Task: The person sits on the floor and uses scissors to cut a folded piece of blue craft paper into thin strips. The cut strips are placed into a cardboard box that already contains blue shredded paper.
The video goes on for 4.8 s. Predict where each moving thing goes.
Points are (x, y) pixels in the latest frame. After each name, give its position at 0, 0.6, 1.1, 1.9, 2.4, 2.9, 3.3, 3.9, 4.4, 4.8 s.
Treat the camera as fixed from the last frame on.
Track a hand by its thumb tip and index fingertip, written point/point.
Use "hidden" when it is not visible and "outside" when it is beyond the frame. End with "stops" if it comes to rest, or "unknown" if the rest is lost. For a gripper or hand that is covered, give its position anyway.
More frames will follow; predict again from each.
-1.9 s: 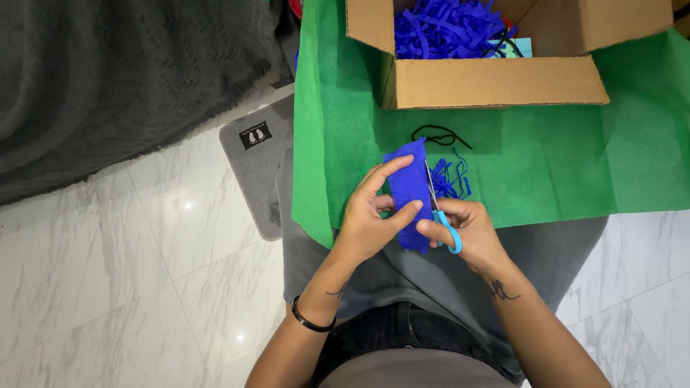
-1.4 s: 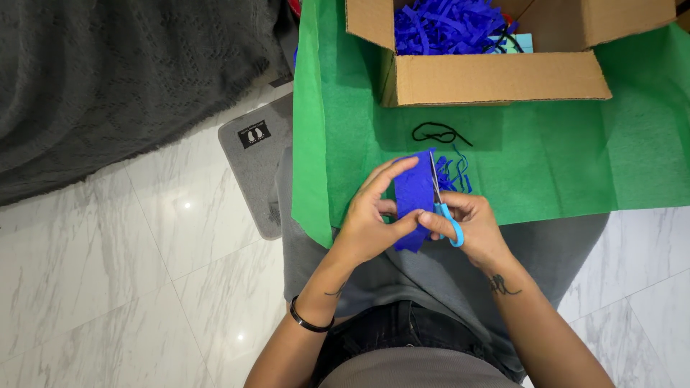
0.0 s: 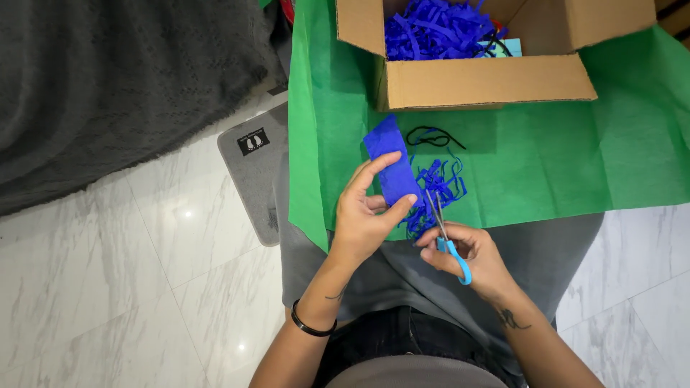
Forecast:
scissors with light blue handles: (445, 237) (430, 234) (432, 232) (435, 227) (437, 226) (438, 228) (439, 235) (435, 223) (440, 217) (441, 214)
folded blue craft paper: (394, 165) (398, 171) (401, 174) (407, 186) (410, 185) (410, 186) (404, 186) (413, 197) (418, 208) (422, 207)
left hand: (412, 200)/(398, 156) (413, 203)/(402, 155) (417, 214)/(406, 162) (413, 211)/(406, 165) (418, 213)/(410, 164) (415, 210)/(406, 160) (409, 203)/(393, 152) (417, 209)/(408, 163) (420, 219)/(414, 165) (420, 232)/(419, 172)
right hand: (424, 258)/(422, 247) (409, 254)/(408, 242) (413, 251)/(410, 237) (414, 248)/(413, 237) (417, 245)/(416, 232) (416, 246)/(415, 230) (420, 254)/(415, 237) (415, 243)/(414, 228) (420, 237)/(418, 221) (422, 233)/(421, 222)

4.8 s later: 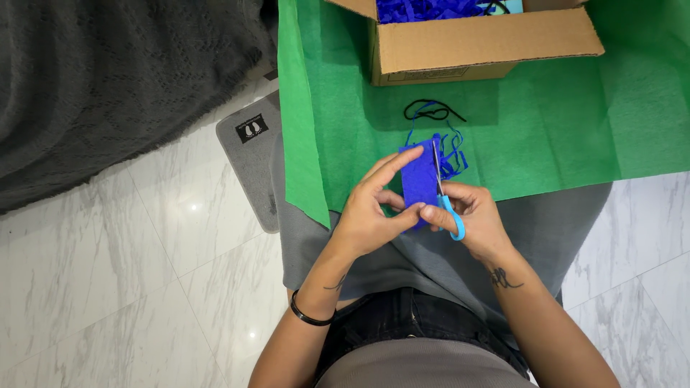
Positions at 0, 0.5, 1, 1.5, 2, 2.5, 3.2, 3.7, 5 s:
scissors with light blue handles: (442, 193) (442, 191) (453, 194) (439, 223) (435, 221) (436, 217) (435, 215) (434, 213) (437, 205)
folded blue craft paper: (420, 185) (420, 187) (396, 163) (387, 152) (392, 154) (399, 162) (401, 164) (405, 170) (416, 179)
left hand: (420, 211)/(417, 150) (422, 213)/(419, 150) (403, 187)/(393, 156) (408, 188)/(389, 135) (414, 197)/(398, 137) (420, 206)/(408, 143) (416, 197)/(402, 135) (418, 197)/(405, 137) (416, 188)/(403, 140)
right hand: (423, 213)/(421, 202) (422, 209)/(421, 198) (436, 207)/(429, 199) (422, 245)/(416, 233) (419, 250)/(414, 230) (421, 241)/(417, 225) (419, 240)/(413, 222) (418, 238)/(415, 222) (419, 228)/(416, 209)

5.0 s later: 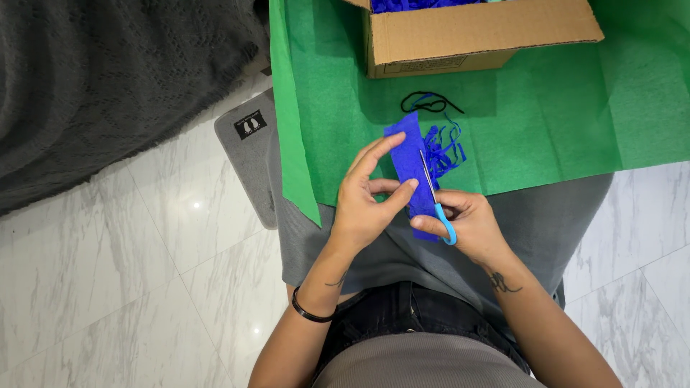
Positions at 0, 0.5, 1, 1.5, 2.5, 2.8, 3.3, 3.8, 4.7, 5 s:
scissors with light blue handles: (436, 200) (439, 195) (444, 185) (443, 189) (433, 214) stops
folded blue craft paper: (413, 175) (421, 182) (426, 183) (398, 151) (392, 146) (391, 147) (390, 145) (396, 151) (406, 160) (403, 159)
left hand: (413, 184)/(399, 135) (423, 195)/(412, 141) (423, 204)/(421, 153) (400, 179)/(391, 141) (409, 186)/(392, 130) (408, 186)/(391, 131) (409, 187)/(392, 129) (413, 192)/(392, 128) (416, 189)/(404, 135) (408, 176)/(400, 135)
right hand: (418, 224)/(415, 204) (420, 214)/(419, 198) (427, 202)/(425, 189) (419, 208)/(419, 191) (413, 239)/(411, 222) (413, 238)/(410, 223) (411, 239)/(409, 225) (413, 237)/(411, 221) (416, 231)/(414, 215) (415, 236)/(412, 221)

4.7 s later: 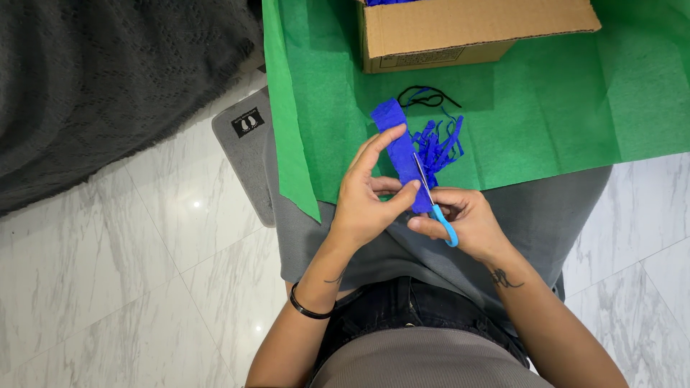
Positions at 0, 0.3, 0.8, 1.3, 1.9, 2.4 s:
scissors with light blue handles: (432, 203) (431, 205) (431, 204) (432, 199) (434, 194) (438, 187)
folded blue craft paper: (402, 154) (399, 153) (401, 156) (409, 167) (417, 179) (422, 182)
left hand: (413, 184)/(399, 129) (405, 171)/(395, 128) (410, 171)/(395, 126) (413, 184)/(398, 128) (416, 184)/(408, 135) (422, 191)/(415, 137)
right hand: (414, 226)/(412, 210) (413, 230)/(410, 215) (412, 230)/(411, 213) (413, 224)/(411, 206) (415, 216)/(412, 196) (417, 204)/(417, 191)

